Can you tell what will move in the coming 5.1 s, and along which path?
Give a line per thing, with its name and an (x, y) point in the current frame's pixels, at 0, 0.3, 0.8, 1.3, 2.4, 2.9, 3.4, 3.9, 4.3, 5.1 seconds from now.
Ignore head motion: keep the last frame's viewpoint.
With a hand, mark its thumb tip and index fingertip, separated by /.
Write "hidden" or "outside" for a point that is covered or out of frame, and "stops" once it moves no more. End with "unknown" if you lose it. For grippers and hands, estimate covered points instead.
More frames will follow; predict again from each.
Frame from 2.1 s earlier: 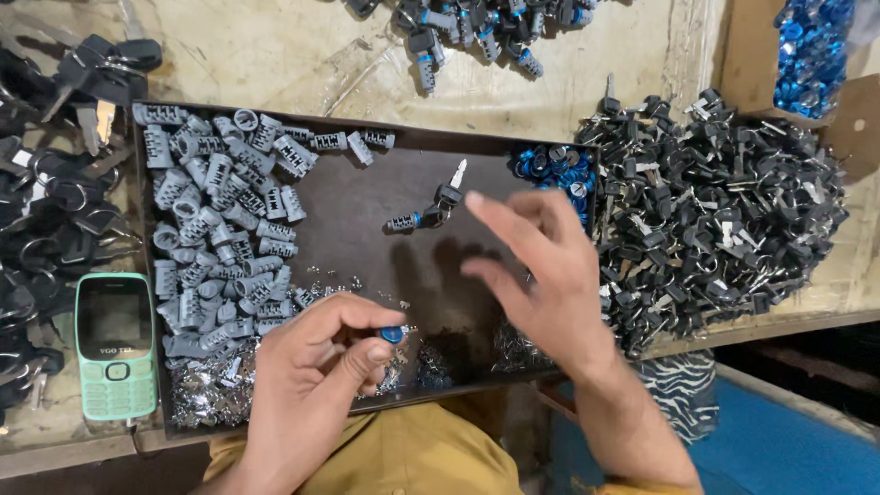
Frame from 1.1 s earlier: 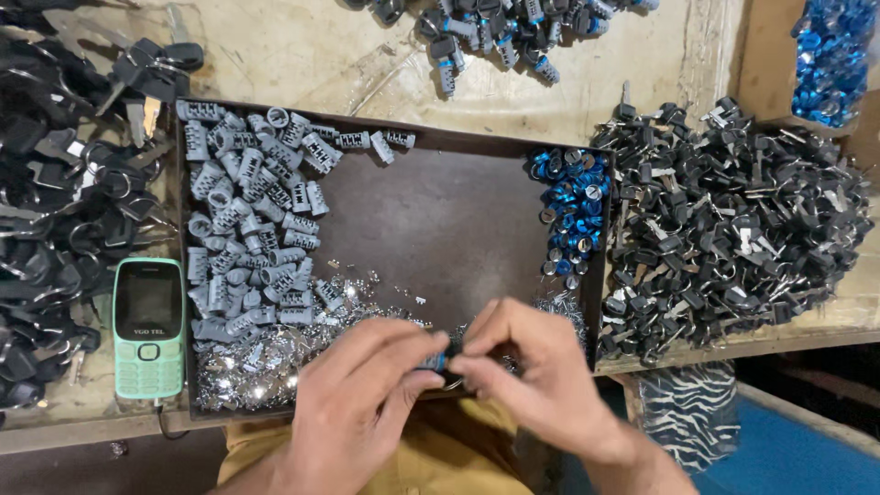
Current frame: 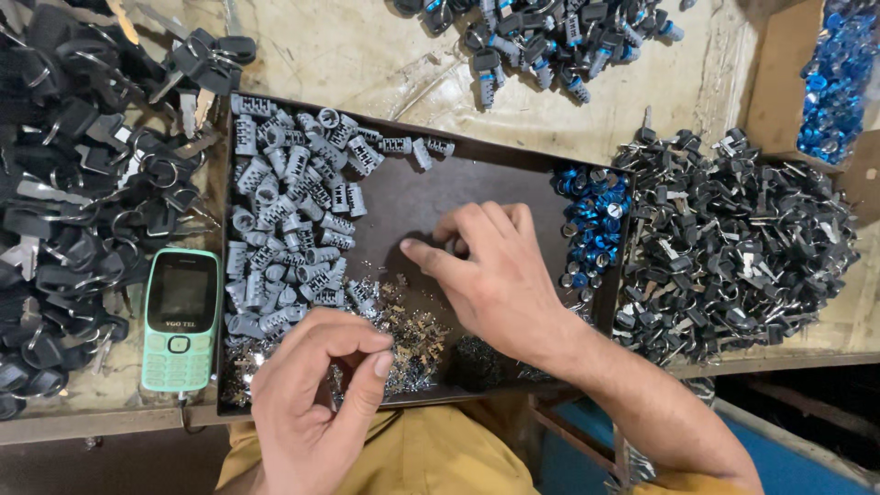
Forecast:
left hand: (386, 351)/(376, 342) (377, 351)/(370, 343) (363, 344)/(360, 333) (371, 349)/(365, 338) (415, 356)/(410, 343) (424, 385)/(434, 346) (413, 411)/(419, 380) (381, 402)/(407, 358) (339, 376)/(361, 357) (425, 399)/(414, 377)
right hand: (441, 274)/(408, 248) (427, 254)/(381, 225) (408, 266)/(363, 236) (511, 314)/(473, 290) (468, 307)/(466, 284) (463, 292)/(461, 279) (467, 286)/(465, 272) (435, 324)/(421, 287) (417, 316)/(402, 275) (452, 391)/(452, 369)

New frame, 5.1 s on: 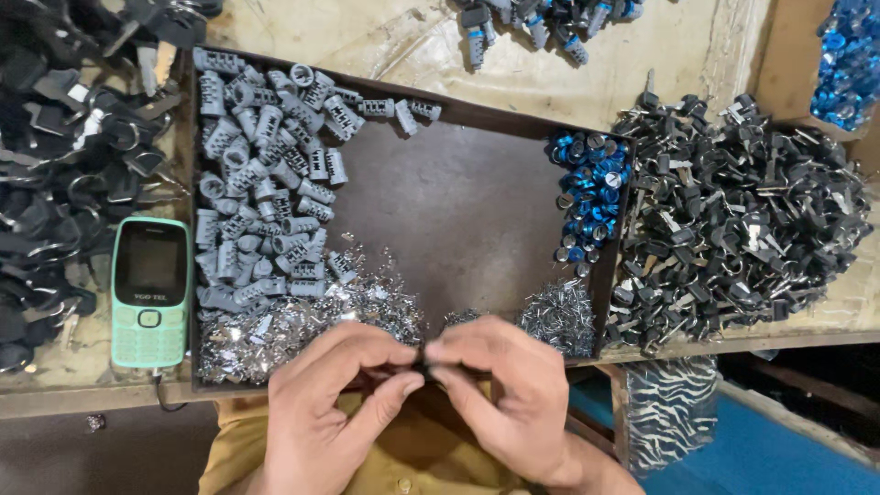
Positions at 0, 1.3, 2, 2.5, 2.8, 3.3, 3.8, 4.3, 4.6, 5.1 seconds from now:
left hand: (412, 377)/(400, 355) (442, 398)/(438, 365) (436, 374)/(425, 375) (429, 373)/(416, 374) (458, 360)/(447, 365) (476, 364)/(469, 370) (482, 370)/(468, 374) (466, 360)/(457, 364) (453, 342)/(448, 350) (450, 357)/(444, 362)
right hand: (440, 369)/(439, 346) (479, 397)/(484, 388) (517, 323)/(512, 304) (508, 306)/(502, 292) (511, 330)/(519, 320) (496, 367)/(497, 362) (496, 376)/(501, 368) (482, 364)/(484, 349) (567, 328)/(571, 301) (601, 317)/(603, 316)

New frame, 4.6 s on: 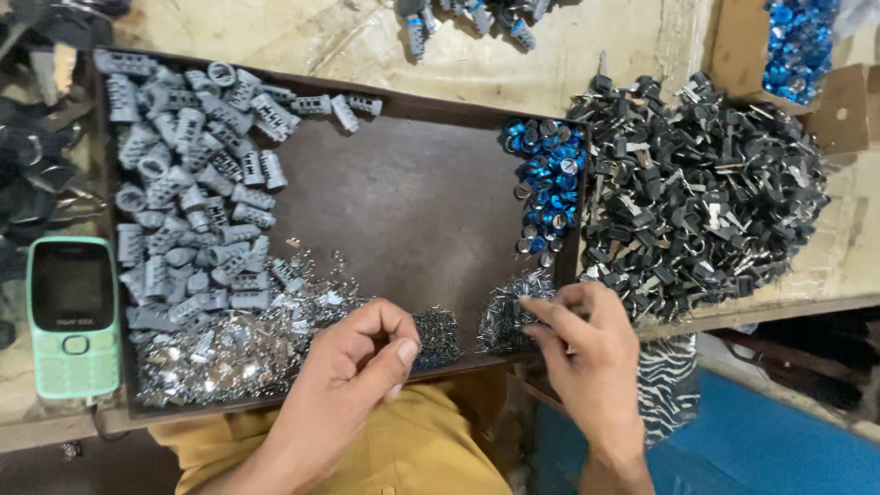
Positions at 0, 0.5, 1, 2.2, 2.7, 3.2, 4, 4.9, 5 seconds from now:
grey slotted lock cylinder: hidden hidden hidden hidden (414, 312) (431, 330) (421, 355) hidden hidden
left hand: (412, 347)/(408, 355) (412, 362)/(406, 368) (432, 331)/(435, 340) (376, 322)/(369, 329) (379, 321)/(372, 334) (409, 334)/(399, 346) (412, 358)/(389, 358) (374, 344)/(375, 339) (381, 354)/(382, 347)
right hand: (531, 323)/(532, 295) (565, 310)/(567, 308) (447, 340)/(466, 332) (308, 209)/(302, 152) (406, 316)/(419, 301) (431, 328)/(423, 302) (445, 355)/(413, 324) (531, 204)/(531, 184) (528, 188)/(530, 174)

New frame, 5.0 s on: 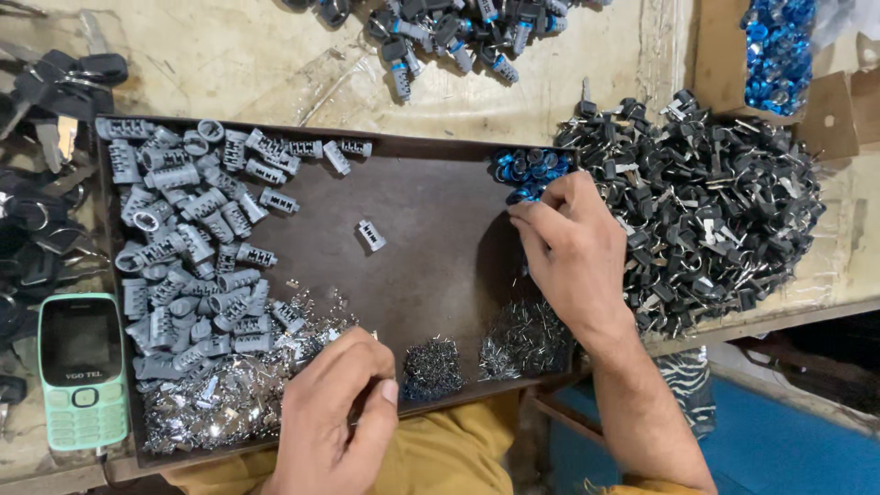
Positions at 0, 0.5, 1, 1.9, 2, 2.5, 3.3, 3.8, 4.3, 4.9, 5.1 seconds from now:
grey slotted lock cylinder: hidden hidden (422, 374) (405, 359) (404, 362) (406, 353) (408, 267) (409, 204) stops
small round blue cap: hidden hidden (435, 369) (410, 362) (410, 363) (412, 355) (420, 268) (426, 205) stops
pair of black-headed keys on a ring: hidden hidden hidden (605, 250) (674, 258) (682, 279) (446, 363) (451, 192) stops
left hand: (383, 389)/(383, 383) (391, 391)/(392, 383) (424, 390)/(414, 382) (408, 372)/(411, 353) (408, 373)/(411, 354) (404, 364)/(413, 348) (409, 392)/(426, 357) (312, 366)/(297, 346) (316, 370)/(309, 352) (425, 426)/(425, 419) (424, 414)/(416, 407)
right hand: (520, 215)/(521, 203) (531, 218)/(532, 206) (440, 381)/(434, 357) (623, 258)/(627, 237) (650, 247)/(667, 233) (701, 270)/(707, 272) (431, 378)/(457, 368) (413, 262)/(402, 247) (350, 305)/(338, 293) (432, 421)/(445, 418) (439, 393)/(453, 382)

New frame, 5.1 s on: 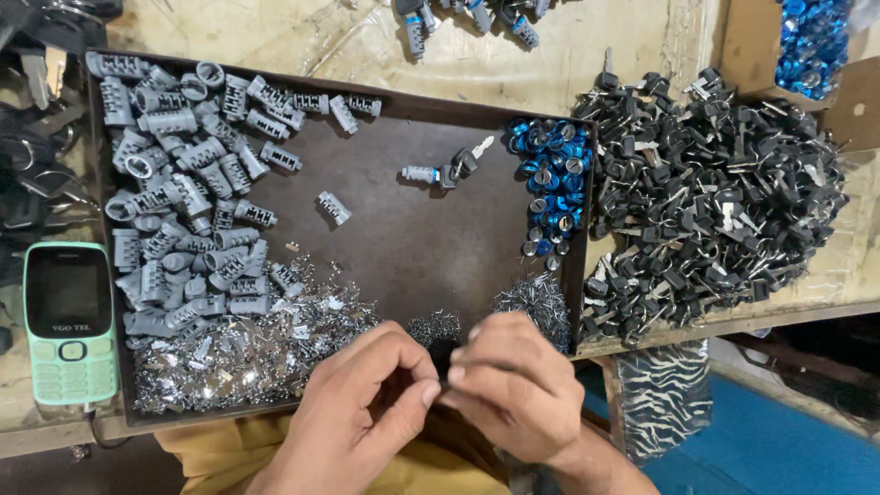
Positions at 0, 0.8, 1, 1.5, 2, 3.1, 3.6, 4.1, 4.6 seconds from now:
grey slotted lock cylinder: (334, 208) (334, 208) (334, 208) (334, 208) (334, 208) (334, 208) (334, 208) (392, 283) (435, 340)
left hand: (425, 391)/(417, 384) (420, 360)/(416, 367) (429, 358)/(422, 364) (428, 360)/(423, 368) (409, 367)/(404, 369) (449, 361)/(444, 368) (440, 362)/(434, 368) (379, 342)/(370, 352) (411, 351)/(399, 364)
right hand: (441, 371)/(457, 358) (444, 367)/(450, 356) (440, 364)/(447, 354) (452, 359)/(453, 346) (536, 334)/(537, 310) (458, 370)/(475, 365) (445, 361)/(469, 346) (336, 194)/(302, 143) (446, 341)/(441, 321)

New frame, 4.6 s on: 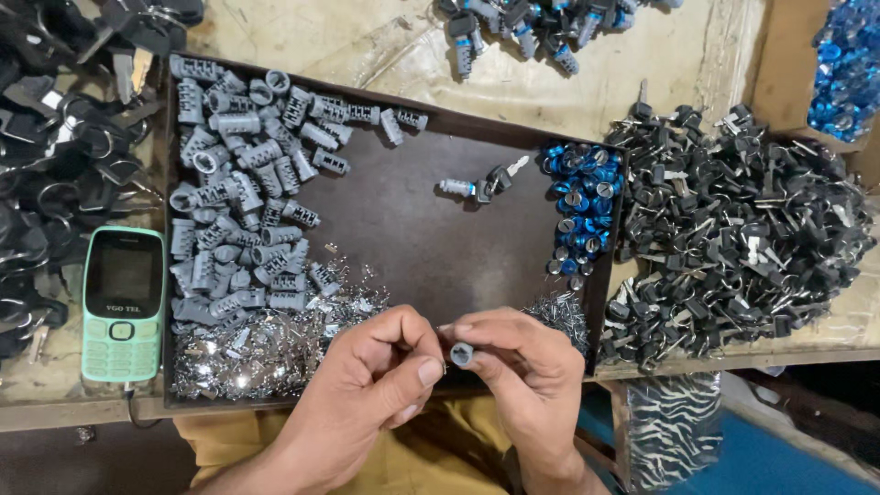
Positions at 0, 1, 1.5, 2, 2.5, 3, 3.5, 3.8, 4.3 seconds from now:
grey slotted lock cylinder: (462, 353) (454, 370) (458, 376) (449, 357) (452, 358) (456, 360) (454, 370) stops
left hand: (437, 362)/(424, 374) (434, 377)/(419, 369) (445, 376)/(424, 381) (442, 375)/(439, 363) (393, 362)/(398, 355) (455, 380)/(449, 368) (453, 381)/(439, 376) (451, 382)/(444, 380) (456, 389)/(446, 381)
right hand: (470, 355)/(467, 334) (471, 366)/(451, 347) (470, 373)/(459, 353) (438, 379)/(459, 347) (570, 188)/(569, 175) (475, 372)/(473, 345) (474, 382)/(467, 356) (485, 370)/(475, 349) (470, 383)/(477, 347)

